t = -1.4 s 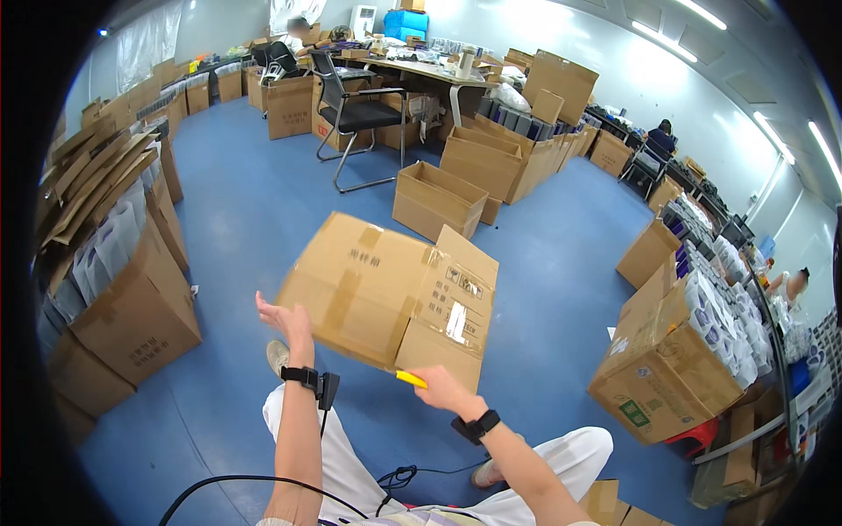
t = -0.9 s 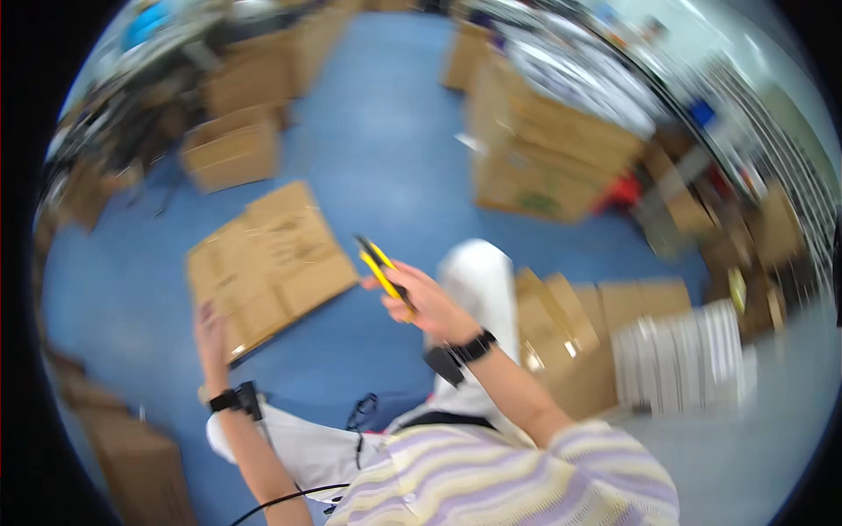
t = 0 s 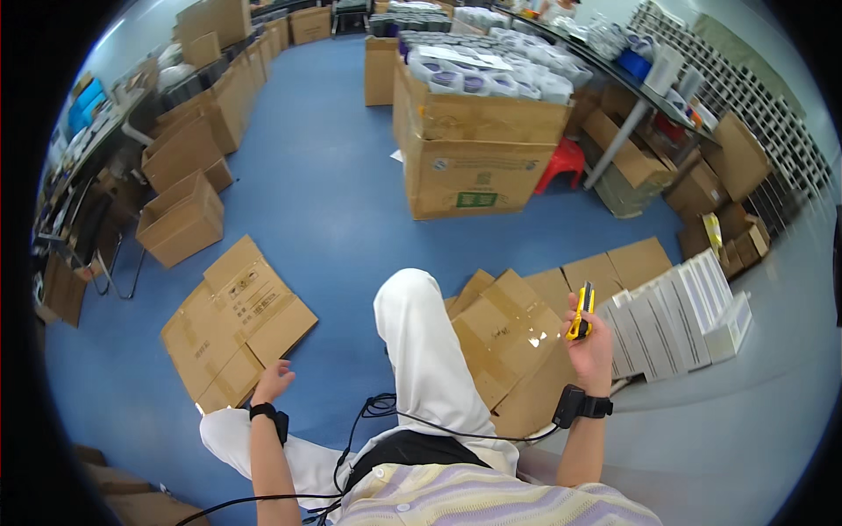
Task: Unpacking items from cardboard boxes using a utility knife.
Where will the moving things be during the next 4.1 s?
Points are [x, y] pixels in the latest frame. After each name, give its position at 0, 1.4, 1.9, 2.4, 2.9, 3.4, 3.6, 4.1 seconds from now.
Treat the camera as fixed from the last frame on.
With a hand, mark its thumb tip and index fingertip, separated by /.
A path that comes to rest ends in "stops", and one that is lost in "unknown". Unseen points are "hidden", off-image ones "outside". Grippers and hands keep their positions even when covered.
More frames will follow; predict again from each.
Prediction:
yellow utility knife: [581, 313] [278, 285] [290, 271] [466, 202] [563, 358] [535, 368] [533, 368] [528, 371]
taped cardboard box of black components: [507, 335] [507, 335] [507, 335] [507, 335] [507, 335] [484, 325] stops
left hand: [291, 375]/[286, 363] [292, 379]/[285, 372] [295, 384]/[293, 373] [274, 341]/[270, 320] [525, 297]/[526, 292] [473, 347]/[448, 348] [476, 349]/[453, 351] [480, 351]/[458, 354]
right hand: [586, 311]/[581, 293] [282, 281]/[280, 291] [287, 270]/[286, 279] [478, 172]/[463, 175] [564, 354]/[561, 355] [538, 370]/[538, 363] [534, 371]/[535, 365] [530, 375]/[529, 368]

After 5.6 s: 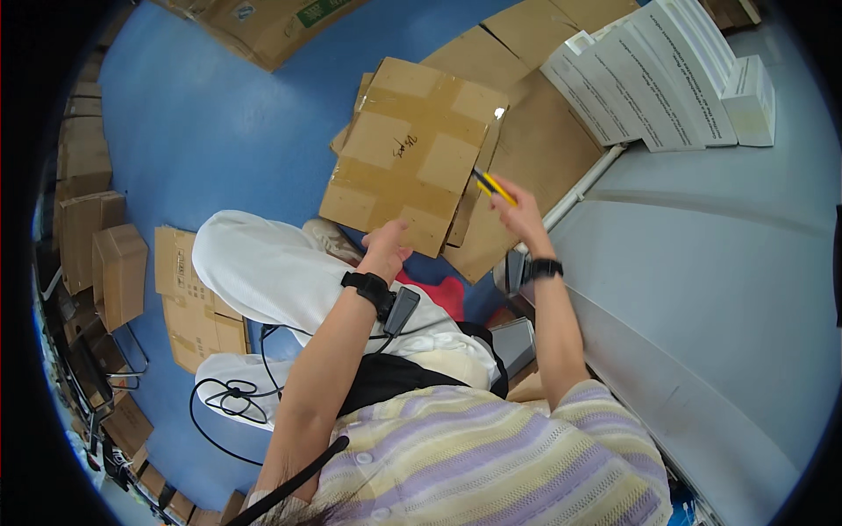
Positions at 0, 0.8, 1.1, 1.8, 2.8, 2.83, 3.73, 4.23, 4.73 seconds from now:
yellow utility knife: [496, 188] [454, 237] [458, 240] [453, 250] [494, 252] [498, 255] [450, 36] [468, 63] [480, 69]
taped cardboard box of black components: [413, 155] [436, 138] [431, 140] [430, 141] [430, 145] [432, 143] [409, 137] [398, 139] [406, 132]
left hand: [405, 223]/[389, 228] [391, 211]/[386, 207] [406, 208]/[396, 211] [407, 210]/[394, 215] [409, 211]/[392, 219] [409, 209]/[392, 218] [357, 205]/[346, 214] [361, 206]/[355, 208] [354, 195]/[354, 193]
right hand: [497, 193]/[498, 172] [463, 243]/[462, 235] [457, 253]/[462, 239] [454, 265]/[461, 244] [479, 262]/[489, 249] [486, 262]/[495, 252] [437, 34]/[443, 32] [475, 65]/[473, 57] [485, 74]/[479, 67]

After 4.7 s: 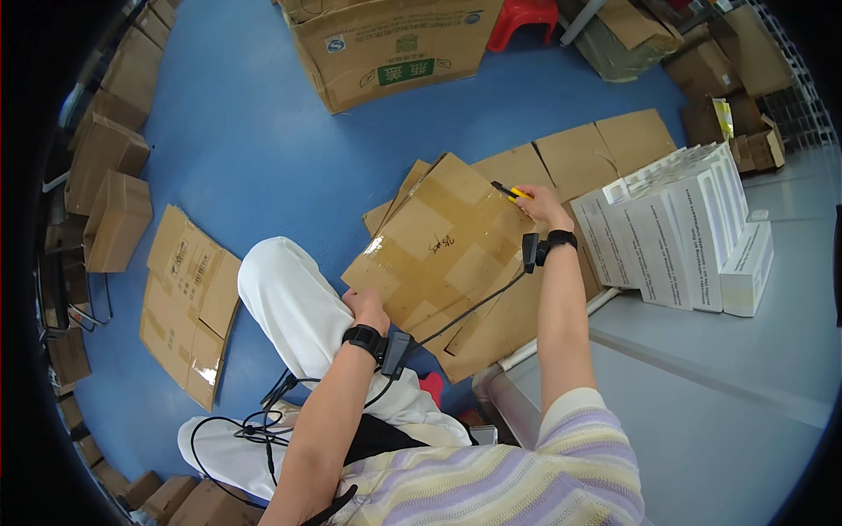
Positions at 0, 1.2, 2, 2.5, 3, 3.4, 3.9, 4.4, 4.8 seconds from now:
yellow utility knife: [517, 193] [531, 350] [468, 297] [515, 306] [348, 357] [554, 286] [362, 267] [432, 268] [534, 267]
taped cardboard box of black components: [441, 247] [441, 315] [375, 357] stops
cardboard divider grid: hidden hidden [435, 297] [443, 300] [243, 317] [137, 356] [168, 286] [152, 445] [232, 524]
left hand: [373, 283]/[373, 280] [381, 278]/[383, 276] [218, 306]/[245, 272] [216, 376]/[219, 341] [269, 385]/[240, 314] [110, 358]/[113, 323] [121, 357]/[106, 328] [142, 490]/[140, 471] [237, 523]/[239, 513]
right hand: [520, 200]/[516, 189] [523, 350]/[529, 350] [465, 305]/[475, 301] [503, 315]/[520, 314] [328, 362]/[338, 352] [537, 281]/[548, 276] [352, 279]/[351, 263] [416, 271]/[425, 263] [538, 253]/[546, 252]

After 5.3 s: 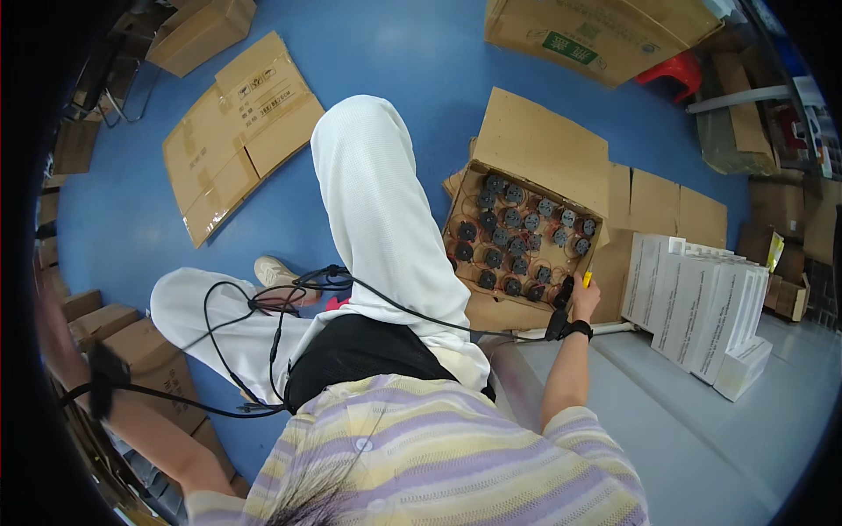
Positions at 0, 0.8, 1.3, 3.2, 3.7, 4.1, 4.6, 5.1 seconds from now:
yellow utility knife: [587, 280] [608, 257] [512, 105] [572, 303] [543, 295] [537, 286] [530, 296] [566, 295]
taped cardboard box of black components: [522, 237] [509, 140] [396, 88] [388, 122] stops
taped cardboard box of black components: hidden hidden [553, 225] [553, 225] [553, 225] [549, 218] [551, 222] [545, 204]
left hand: [133, 145]/[133, 129] [470, 174]/[469, 168] [339, 89]/[339, 86] [332, 92]/[347, 80] [542, 289]/[540, 277] [490, 239]/[464, 229] [500, 239]/[494, 240] [486, 221]/[480, 225]
right hand: [586, 277]/[591, 287] [592, 244]/[597, 250] [489, 102]/[499, 111] [576, 298]/[571, 303] [557, 296]/[546, 299] [545, 276]/[534, 275] [533, 292]/[523, 290] [575, 295]/[563, 292]

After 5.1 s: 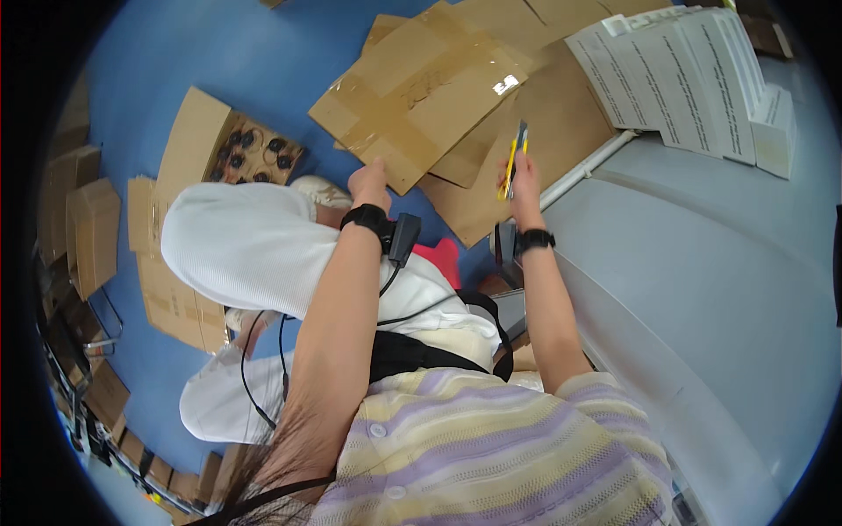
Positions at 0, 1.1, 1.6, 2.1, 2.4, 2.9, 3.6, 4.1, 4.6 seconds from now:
yellow utility knife: [514, 158] [525, 128] [481, 180] [441, 208] [407, 203] [357, 197] [533, 114] [509, 94] [515, 160]
taped cardboard box of black components: [418, 96] [434, 97] [427, 98] [429, 104] [439, 103] [430, 111] [403, 96] stops
left hand: [384, 157]/[385, 163] [380, 159]/[387, 164] [388, 154]/[393, 165] [415, 164]/[418, 171] [436, 171]/[438, 185] [441, 164]/[446, 176] [329, 134]/[327, 136] [319, 132]/[319, 131] [306, 128]/[310, 126]
right hand: [522, 151]/[510, 157] [519, 127]/[510, 133] [481, 172]/[475, 179] [434, 204]/[424, 207] [410, 192]/[399, 198] [357, 191]/[352, 198] [538, 109]/[532, 105] [515, 93]/[515, 85] [521, 149]/[514, 140]

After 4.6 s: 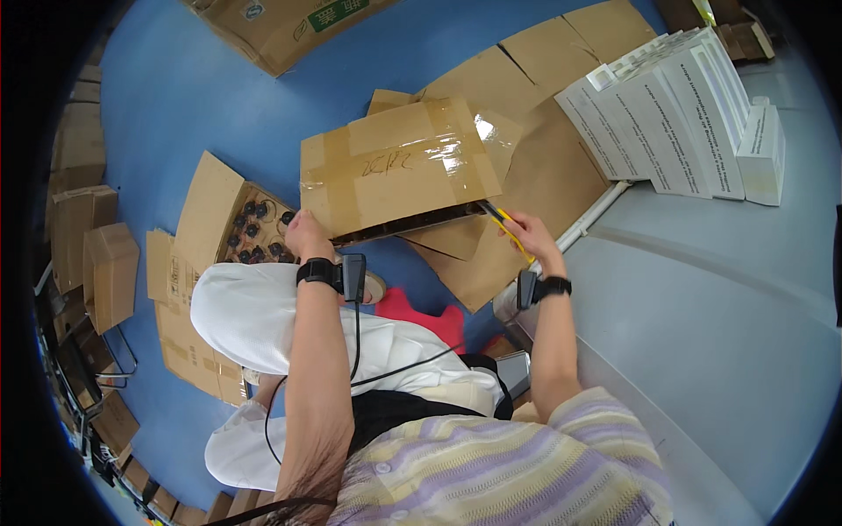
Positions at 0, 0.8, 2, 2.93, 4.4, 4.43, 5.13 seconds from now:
yellow utility knife: [507, 225] [443, 177] [539, 189] [430, 207] [509, 198] [508, 199] [529, 209]
taped cardboard box of black components: [397, 171] [382, 166] [396, 180] [396, 180] [436, 157] [436, 158] [456, 157]
cardboard divider grid: hidden [390, 167] [424, 186] [409, 194] hidden hidden hidden
left hand: [306, 207]/[310, 203] [332, 203]/[319, 191] [399, 210]/[394, 164] [387, 234]/[355, 182] [164, 302]/[165, 286] [194, 272]/[200, 259] [333, 144]/[338, 140]
right hand: [511, 213]/[504, 204] [444, 190]/[451, 180] [510, 194]/[520, 191] [425, 197]/[427, 159] [499, 181]/[504, 189] [497, 181]/[500, 190] [516, 195]/[517, 202]

